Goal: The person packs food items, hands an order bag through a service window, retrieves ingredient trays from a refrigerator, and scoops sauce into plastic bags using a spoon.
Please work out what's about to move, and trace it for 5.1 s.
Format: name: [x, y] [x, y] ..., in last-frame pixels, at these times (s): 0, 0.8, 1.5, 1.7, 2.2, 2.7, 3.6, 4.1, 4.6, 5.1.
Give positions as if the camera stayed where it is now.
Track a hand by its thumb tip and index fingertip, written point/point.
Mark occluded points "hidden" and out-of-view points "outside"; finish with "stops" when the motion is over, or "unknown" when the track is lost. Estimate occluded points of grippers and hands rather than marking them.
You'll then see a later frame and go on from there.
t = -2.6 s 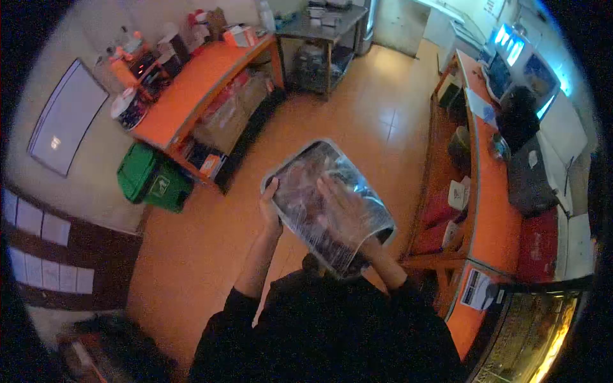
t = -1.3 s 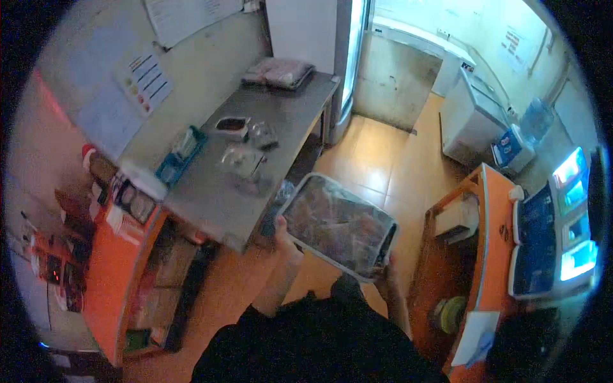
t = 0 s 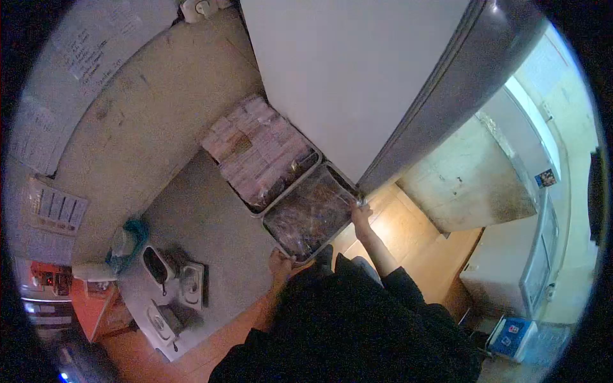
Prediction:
glass refrigerator door: [460, 96] [439, 88] [525, 135] [525, 141] [503, 120] [497, 125] [507, 129] stops
empty steel tray: hidden hidden [370, 149] [370, 149] [372, 153] [408, 187] [423, 241] [395, 259] [357, 262] [346, 271]
wrapped steel tray of orange packets: hidden hidden [400, 124] [400, 124] [400, 124] [400, 124] [400, 124] [400, 124] [396, 126] [412, 156]
left hand: [292, 259]/[285, 250] [356, 219]/[348, 204] [399, 191]/[394, 186] [371, 160]/[368, 162] [364, 168]/[363, 167] [413, 223]/[409, 221] [419, 281]/[412, 276] [397, 301]/[391, 295] [385, 295]/[371, 293] [372, 300]/[359, 299]
right hand: [348, 201]/[362, 202] [400, 167]/[411, 145] [483, 228]/[498, 213] [516, 211]/[528, 205] [519, 193]/[520, 193] [501, 203]/[508, 201] [523, 339]/[509, 359] [437, 185]/[429, 186] [399, 128]/[397, 133] [432, 173]/[431, 172]

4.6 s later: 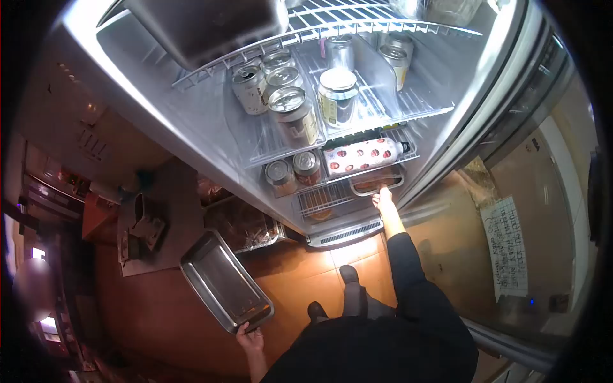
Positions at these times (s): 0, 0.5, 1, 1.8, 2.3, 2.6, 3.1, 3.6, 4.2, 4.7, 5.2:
glass refrigerator door: [503, 225] [503, 225] [503, 225] [503, 225] [503, 225] [503, 225] [503, 225] [503, 225] [512, 251] [533, 231] [535, 257]
empty steel tray: [226, 282] [223, 283] [189, 287] [267, 315] outside outside [504, 362] [490, 382] hidden hidden hidden
wrapped steel tray of orange packets: [376, 180] [361, 220] [343, 285] [412, 366] outside outside [514, 352] [513, 331] stops
wrapped, nearly empty labelled steel tray: hidden hidden [370, 172] [370, 172] [370, 172] [370, 172] [370, 172] [370, 172] [370, 172] [366, 176] [362, 216]
left hand: [246, 325]/[241, 315] [240, 321]/[237, 313] [195, 314]/[195, 308] [231, 339]/[233, 335] outside outside/[464, 376] [487, 359]/[488, 352] [485, 364]/[492, 365] [423, 330]/[424, 332] [359, 185]/[351, 187] [341, 246]/[345, 239]
right hand: [381, 183]/[377, 187] [381, 249]/[380, 248] [357, 328]/[356, 331] outside outside outside outside [499, 375]/[488, 371] [479, 377]/[466, 381] [459, 340]/[479, 334] [458, 358]/[476, 339]

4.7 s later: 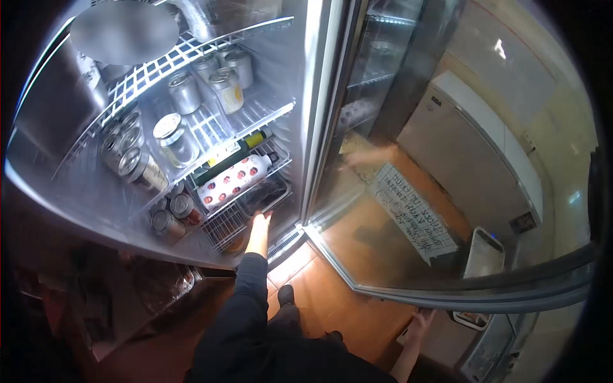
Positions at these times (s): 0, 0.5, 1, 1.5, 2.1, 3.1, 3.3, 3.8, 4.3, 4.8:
glass refrigerator door: [431, 182] [436, 201] [417, 223] [167, 286] stops
empty steel tray: hidden hidden hidden hidden hidden hidden hidden [80, 279] [75, 294] [75, 294]
wrapped steel tray of orange packets: [479, 276] [479, 276] [479, 276] [479, 276] [481, 272] [160, 339] [106, 292] [98, 261] [102, 260] [89, 252]
wrapped, nearly empty labelled steel tray: [263, 195] [262, 235] [256, 353] [186, 366] [163, 376] [128, 337] [122, 325] [128, 317] stops
orange sauce packets: hidden [252, 209] [237, 326] [160, 351] [139, 365] [113, 322] [107, 309] [107, 304] stops
left hand: [259, 206]/[254, 211] [255, 269]/[256, 261] outside/[268, 382] outside outside [140, 362]/[144, 359] [132, 354]/[134, 346] [118, 336]/[109, 332] [100, 295]/[96, 292] [80, 286]/[86, 278]
right hand: [414, 313]/[435, 298] [422, 329]/[433, 304] [404, 314]/[427, 292] [401, 359]/[401, 340] [476, 302]/[471, 289] [194, 374]/[193, 375] [123, 309]/[128, 305] [106, 257]/[108, 256] [102, 250]/[105, 240] [96, 249]/[100, 233]

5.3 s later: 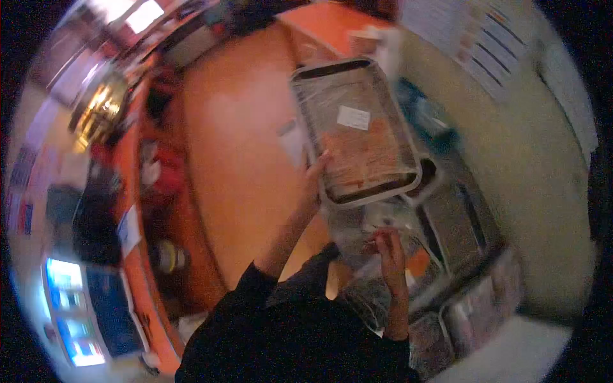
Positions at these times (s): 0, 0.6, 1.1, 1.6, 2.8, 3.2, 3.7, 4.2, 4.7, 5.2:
empty steel tray: [454, 228] [454, 228] [454, 228] [454, 228] [454, 228] [454, 228] [454, 228] [454, 228] [437, 249] [412, 217]
wrapped steel tray of orange packets: [354, 131] [245, 127] [291, 138] [312, 146] stops
small steel pan of dark red sauce: [423, 177] [423, 177] [423, 177] [423, 177] [423, 177] [423, 177] [395, 211] [388, 211] [384, 210] [382, 207]
small steel pan lid: [388, 218] [388, 218] [388, 218] [388, 218] [350, 252] [405, 216] [402, 209] [396, 211] [392, 210] [390, 208]
small steel pan of orange-brown sauce: [352, 161] [362, 159] [363, 156] [369, 158] stops
small steel pan lid: [352, 156] [360, 155] [365, 151] [372, 155] stops
left hand: [328, 155]/[324, 144] [242, 138]/[247, 135] [269, 141]/[271, 142] [291, 137]/[295, 133] [336, 208]/[341, 208] [365, 216]/[372, 208] [380, 211]/[391, 200] [381, 203]/[388, 200] [369, 208]/[378, 197] [365, 208]/[373, 190]
right hand: [380, 239]/[381, 227] [360, 153]/[364, 153] [377, 163]/[380, 165] [369, 172]/[385, 172] [351, 250]/[352, 258] [405, 216]/[410, 221] [413, 216]/[426, 225] [410, 220]/[412, 217] [442, 283]/[456, 286] [470, 267]/[479, 276]

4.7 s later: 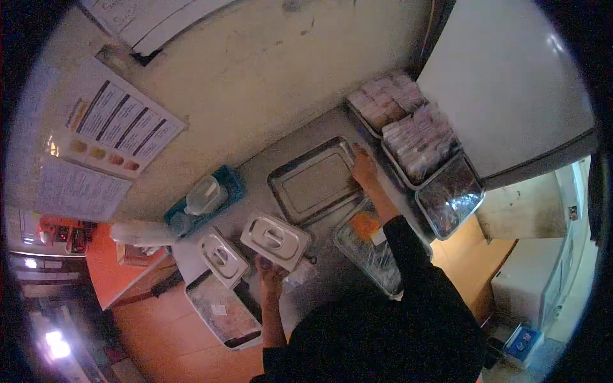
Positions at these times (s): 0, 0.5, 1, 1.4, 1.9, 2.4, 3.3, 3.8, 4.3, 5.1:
empty steel tray: [316, 181] [283, 206] stops
orange sauce packets: [365, 225] [365, 225] [365, 225] [365, 225] [365, 225] [362, 225] [235, 318] stops
small steel pan of dark red sauce: [276, 247] [271, 257] [315, 154] [351, 121] [345, 121] stops
small steel pan lid: [276, 239] [271, 252] [315, 148] [351, 116] stops
small steel pan of orange-brown sauce: [224, 259] [224, 259] [224, 259] [224, 259] [224, 259] [224, 259] [224, 259] [224, 259] [225, 262] [246, 268]
small steel pan lid: [221, 257] [221, 257] [221, 257] [221, 257] [221, 257] [221, 257] [221, 257] [221, 257] [219, 257] [317, 208]
stack of small clear plastic bags: [300, 274] [300, 274] [300, 274] [300, 274] [300, 274] [300, 274] [290, 278] [290, 286] [283, 298] [285, 295]
left hand: [275, 266]/[264, 253] [272, 281]/[254, 269] [304, 174]/[294, 159] [342, 133]/[335, 123] [306, 177]/[308, 174] [348, 276]/[348, 270] [280, 325]/[274, 321] [299, 297]/[284, 282] [231, 287]/[236, 283] [259, 302]/[264, 294]
right hand: [355, 163]/[357, 145] [337, 127]/[347, 113] [355, 145]/[352, 149] [392, 174]/[389, 180] [369, 199]/[369, 193] [367, 223]/[375, 215] [301, 269]/[302, 258] [301, 276]/[301, 273] [213, 261]/[215, 251] [327, 206]/[315, 209]

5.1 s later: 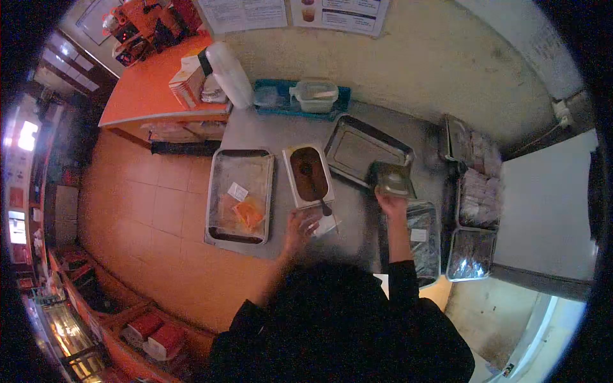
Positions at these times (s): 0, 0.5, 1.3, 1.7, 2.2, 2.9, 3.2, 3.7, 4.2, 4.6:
stack of small clear plastic bags: [323, 224] [324, 224] [323, 222] hidden hidden [318, 216] [323, 216] [313, 218] [309, 220] [306, 223]
single small clear plastic bag: hidden hidden hidden hidden hidden hidden hidden hidden [330, 217] [354, 212]
left hand: [299, 212]/[304, 209] [328, 239]/[316, 209] [322, 236]/[313, 212] [323, 203]/[308, 193] [321, 200]/[299, 191] [308, 211]/[299, 195] [308, 217]/[302, 203] [312, 230]/[314, 220] [319, 228]/[320, 222] [345, 233]/[346, 220]
right hand: [403, 184]/[392, 179] [396, 203]/[389, 198] [335, 224]/[336, 213] [326, 226]/[332, 216] [324, 221]/[331, 215] [328, 218]/[336, 211] [342, 215]/[347, 209] [352, 214]/[357, 207] [335, 215]/[341, 209] [368, 210]/[368, 207]

